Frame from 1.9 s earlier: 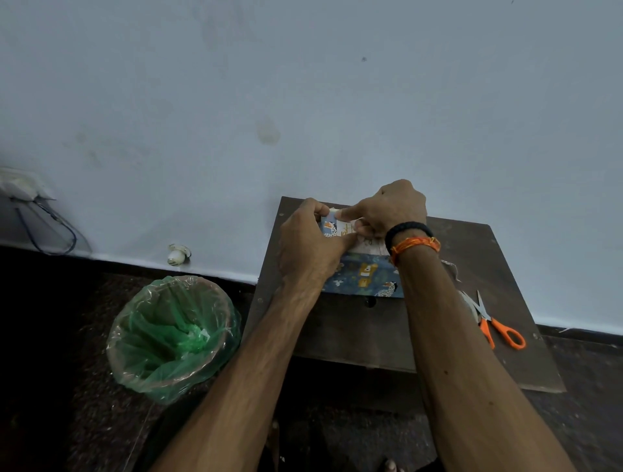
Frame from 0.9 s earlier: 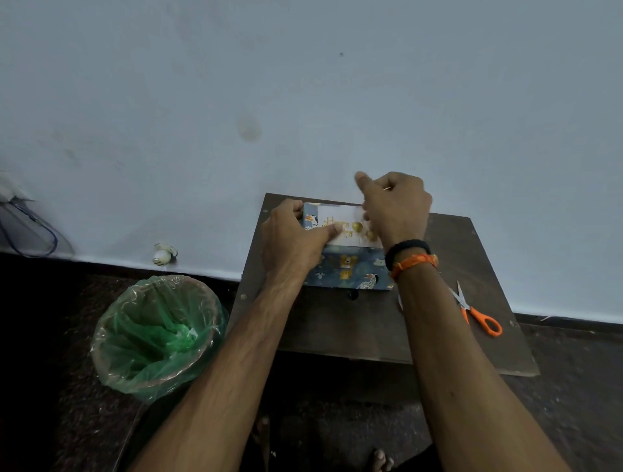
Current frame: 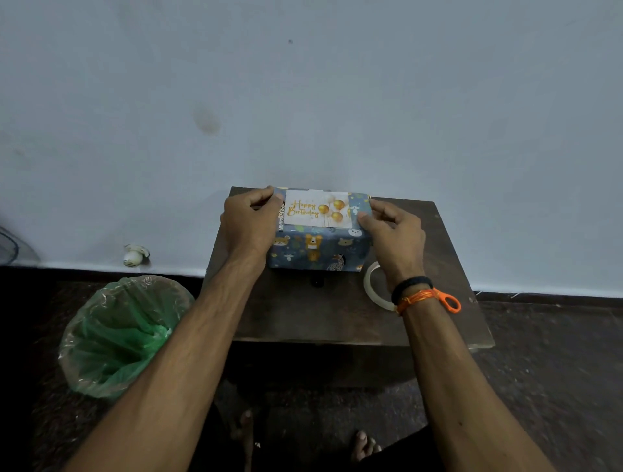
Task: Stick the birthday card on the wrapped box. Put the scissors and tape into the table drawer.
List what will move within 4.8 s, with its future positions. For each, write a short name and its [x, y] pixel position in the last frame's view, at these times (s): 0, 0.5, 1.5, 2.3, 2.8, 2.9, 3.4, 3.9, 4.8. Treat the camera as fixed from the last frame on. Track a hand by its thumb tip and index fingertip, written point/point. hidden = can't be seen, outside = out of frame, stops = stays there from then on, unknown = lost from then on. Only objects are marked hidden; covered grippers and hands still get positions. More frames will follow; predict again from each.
dark wooden cabinet door: [326, 368] [326, 368] [326, 368] [326, 368] [326, 368] [326, 368] [326, 368] [326, 368] [332, 387]
left hand: [279, 191]/[275, 189] [280, 193]/[275, 185] [284, 197]/[276, 182] [300, 213]/[290, 199] [309, 248]/[291, 241] [330, 276]/[325, 274] [377, 331]/[362, 308] [384, 345]/[366, 314] [396, 359]/[374, 328]
right hand: [362, 214]/[368, 202] [363, 205]/[365, 200] [360, 203]/[360, 207] [361, 213]/[360, 212] [422, 252]/[413, 244] [432, 262]/[422, 255] [424, 310]/[421, 310] [453, 323]/[474, 306] [503, 351]/[502, 372]

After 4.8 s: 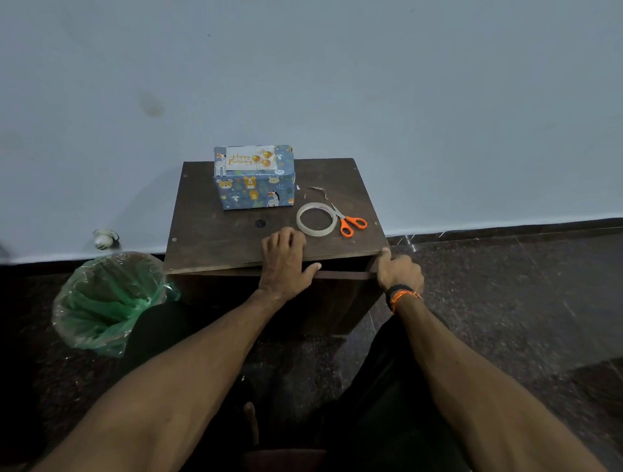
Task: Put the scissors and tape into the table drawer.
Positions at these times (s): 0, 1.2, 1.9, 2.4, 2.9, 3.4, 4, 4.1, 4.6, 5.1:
orange-handled scissors: [345, 220] [345, 220] [345, 220] [345, 220] [347, 223] [354, 237] [357, 242] [361, 246] [337, 297] [328, 293]
roll of clear tape: [316, 219] [316, 219] [316, 219] [316, 219] [316, 225] [315, 247] [317, 258] [320, 263] [310, 295] [310, 286]
dark wooden cabinet door: [284, 304] [271, 349] [262, 356] stops
left hand: [320, 267]/[302, 247] [307, 347]/[294, 264] [307, 336]/[299, 272] [314, 252]/[302, 228] [316, 239]/[310, 232] [317, 267]/[311, 262] [309, 266]/[304, 257] [310, 272]/[293, 262] [303, 306]/[295, 299] [299, 290]/[296, 288]
right hand: [389, 249]/[396, 266] [318, 355]/[334, 369] [315, 322]/[310, 327] [353, 235]/[351, 233] [337, 234]/[356, 232] [341, 243]/[362, 242] [353, 248]/[352, 247] [358, 256]/[356, 254] [336, 309]/[329, 302] [323, 300]/[322, 301]

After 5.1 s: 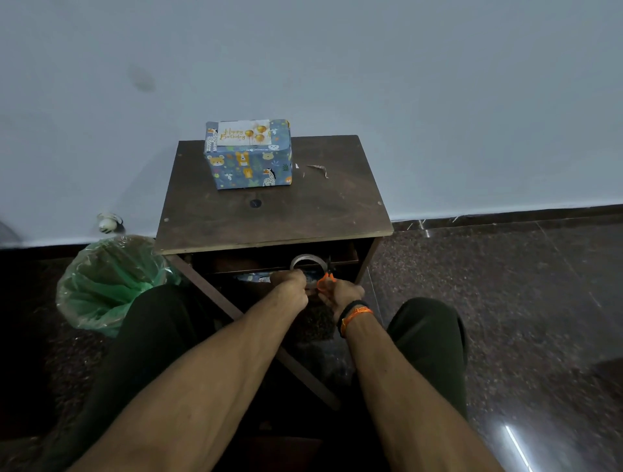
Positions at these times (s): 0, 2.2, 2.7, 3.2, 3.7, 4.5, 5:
orange-handled scissors: [328, 277] [342, 257] [341, 257] [338, 258] [338, 258] hidden hidden
roll of clear tape: [309, 270] [310, 252] [307, 256] [307, 256] hidden hidden hidden
dark wooden cabinet door: [255, 339] [255, 339] [255, 339] [250, 330] [270, 301] [276, 268] [276, 269]
left hand: [297, 273]/[294, 272] [311, 267]/[313, 270] [324, 293]/[323, 286] [287, 295]/[292, 283] [310, 259]/[309, 224] [324, 248]/[319, 212] [318, 249]/[320, 214]
right hand: [323, 284]/[322, 285] [351, 264]/[347, 264] [339, 270]/[335, 263] [306, 339]/[312, 312] [333, 266]/[362, 250] [345, 207]/[364, 205] [346, 207]/[356, 204]

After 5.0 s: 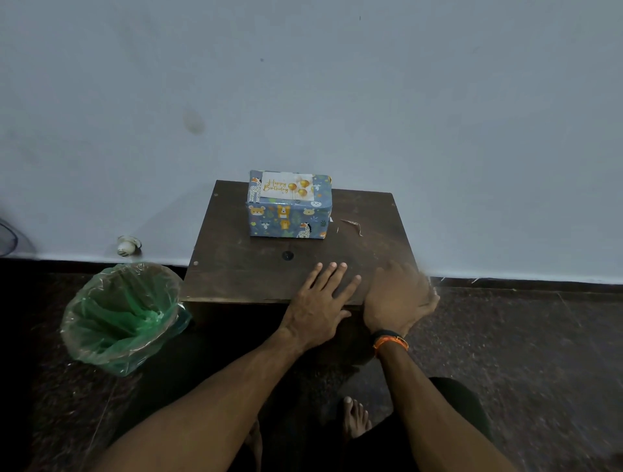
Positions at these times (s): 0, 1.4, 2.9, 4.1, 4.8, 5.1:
blue wrapped gift box with birthday card: [289, 204] [284, 211] [277, 213] [277, 204] stops
left hand: [347, 312]/[354, 275] [257, 214]/[248, 219] [253, 199]/[251, 204] [338, 250]/[339, 245] [337, 222]/[337, 215] [344, 231]/[340, 217]
right hand: [382, 272]/[391, 268] [311, 215]/[321, 211] [325, 221]/[319, 211] [357, 227]/[353, 231] [365, 228]/[363, 227] [365, 228]/[363, 227]

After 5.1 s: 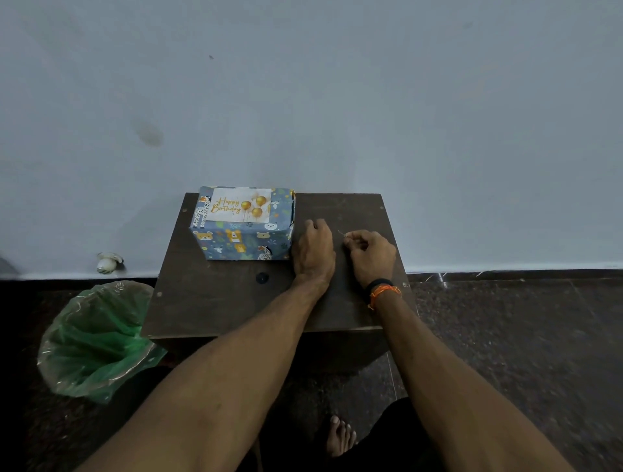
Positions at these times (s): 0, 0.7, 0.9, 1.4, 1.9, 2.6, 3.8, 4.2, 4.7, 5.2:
thin curled strip of scrap: [346, 236] [314, 252] [313, 248] [310, 247] [334, 250] [328, 263] [313, 270] [268, 272] [122, 274] [73, 315]
tiny white paper scrap: [299, 249] [299, 249] [299, 249] [299, 249] [299, 249] hidden [271, 279] [201, 276] [91, 277] hidden
left hand: [325, 245]/[320, 229] [274, 267]/[270, 263] [257, 269]/[253, 267] [261, 274]/[259, 273] [293, 272]/[297, 258] [293, 285]/[300, 279] [272, 292]/[275, 273] [214, 286]/[219, 278] [118, 271]/[129, 262] [70, 322]/[73, 312]
right hand: [349, 240]/[347, 238] [318, 259]/[316, 257] [327, 253]/[319, 249] [319, 252]/[322, 250] [338, 255]/[337, 257] [332, 267]/[330, 269] [317, 273]/[315, 278] [275, 278]/[275, 277] [137, 277]/[133, 279] [89, 303]/[89, 307]

